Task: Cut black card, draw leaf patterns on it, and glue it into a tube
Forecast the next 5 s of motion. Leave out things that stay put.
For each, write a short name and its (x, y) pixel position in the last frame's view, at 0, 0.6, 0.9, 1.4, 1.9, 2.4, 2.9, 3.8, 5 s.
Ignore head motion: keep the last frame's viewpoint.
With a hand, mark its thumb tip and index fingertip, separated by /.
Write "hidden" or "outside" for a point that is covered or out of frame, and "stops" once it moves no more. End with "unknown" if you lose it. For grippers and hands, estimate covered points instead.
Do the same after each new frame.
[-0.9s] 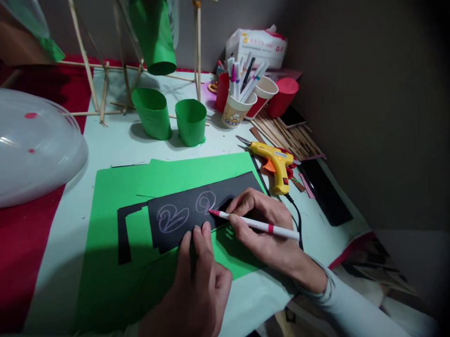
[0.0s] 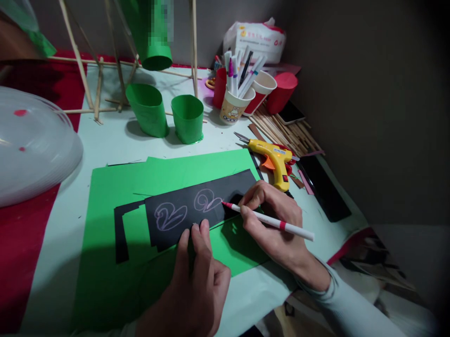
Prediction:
white marker with pink tip: (267, 220) (261, 226) (255, 227) (238, 222) (274, 184) (269, 191) (272, 192) (276, 185) (281, 186)
left hand: (215, 276)/(203, 264) (215, 277)/(204, 266) (219, 275)/(206, 262) (226, 279)/(213, 259) (224, 277)/(211, 263) (217, 264)/(212, 267) (258, 244)/(245, 241) (257, 233)/(244, 216) (255, 244)/(245, 249)
right hand: (242, 206)/(255, 219) (234, 215)/(245, 227) (229, 217)/(238, 229) (218, 218)/(223, 221) (260, 173)/(266, 184) (251, 187)/(253, 188) (251, 187)/(254, 192) (252, 185)/(254, 189) (257, 181)/(263, 191)

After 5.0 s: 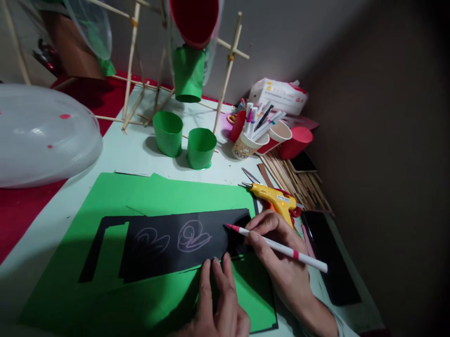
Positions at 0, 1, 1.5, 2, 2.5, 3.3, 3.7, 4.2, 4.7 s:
white marker with pink tip: (275, 246) (275, 251) (266, 247) (276, 253) (276, 253) (277, 273) (287, 270) (304, 266) (282, 262)
left hand: (234, 304)/(221, 306) (230, 307)/(218, 313) (228, 304)/(216, 310) (227, 300)/(219, 300) (235, 307)/(219, 301) (235, 306)/(223, 292) (234, 305)/(219, 296) stops
right hand: (251, 230)/(254, 244) (250, 231)/(259, 248) (243, 231)/(249, 243) (252, 234)/(261, 248) (252, 233)/(262, 248) (249, 253)/(261, 265) (258, 248)/(270, 262) (270, 239)/(282, 258) (254, 241)/(262, 254)

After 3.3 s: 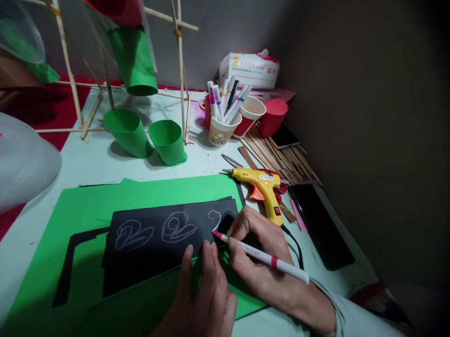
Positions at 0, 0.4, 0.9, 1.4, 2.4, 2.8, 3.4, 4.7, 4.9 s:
white marker with pink tip: (259, 255) (269, 249) (283, 242) (262, 243) (259, 245) (256, 247) (244, 233) (267, 257) (266, 256)
left hand: (226, 294)/(216, 282) (225, 294)/(212, 286) (224, 294)/(211, 288) (229, 297)/(214, 289) (231, 297)/(216, 287) (231, 300)/(217, 288) (230, 302)/(218, 284) stops
right hand: (231, 240)/(242, 250) (239, 234)/(251, 245) (249, 222)/(261, 239) (234, 228)/(242, 239) (230, 233)/(239, 242) (228, 236)/(238, 246) (221, 226)/(225, 228) (237, 242)/(249, 250) (235, 242)/(249, 250)

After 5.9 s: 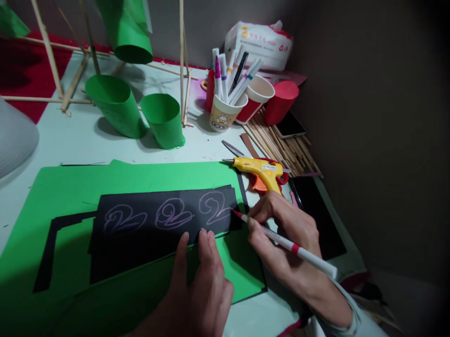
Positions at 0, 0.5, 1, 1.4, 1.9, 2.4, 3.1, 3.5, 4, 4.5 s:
white marker with pink tip: (283, 242) (281, 254) (317, 226) (284, 243) (275, 243) (284, 238) (341, 214) hidden hidden hidden
left hand: (220, 289)/(209, 273) (223, 287)/(215, 265) (223, 289)/(208, 273) (220, 282)/(209, 274) (219, 276)/(210, 273) (221, 273)/(209, 275) (238, 288)/(222, 298) unknown
right hand: (249, 223)/(263, 235) (243, 237)/(259, 247) (281, 205)/(291, 221) (251, 226)/(267, 243) (243, 228)/(252, 242) (247, 219)/(262, 236) (324, 197)/(315, 212) unknown

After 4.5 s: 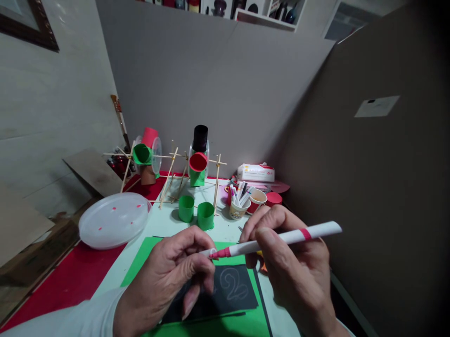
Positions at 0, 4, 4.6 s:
white marker with pink tip: (277, 241) (244, 200) hidden
right hand: (262, 226)/(259, 251) (253, 196)/(249, 195) (237, 218)/(232, 221)

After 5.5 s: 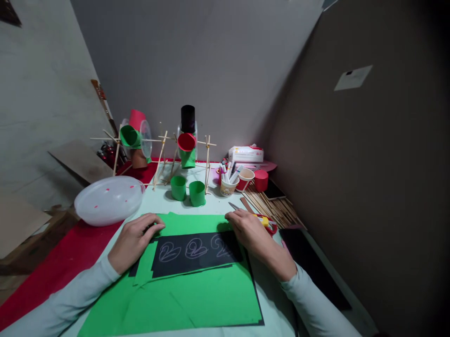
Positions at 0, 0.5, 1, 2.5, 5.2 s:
black card strip with drawings: (196, 253) (196, 253) (196, 253) (174, 263) (192, 243)
left hand: (165, 223)/(163, 229) (164, 232)/(166, 235) (159, 242)/(163, 238) (162, 232)/(162, 239) unknown
right hand: (230, 222)/(229, 227) (237, 231)/(232, 237) (237, 237)/(232, 239) (228, 225)/(236, 233) (230, 212)/(231, 210)

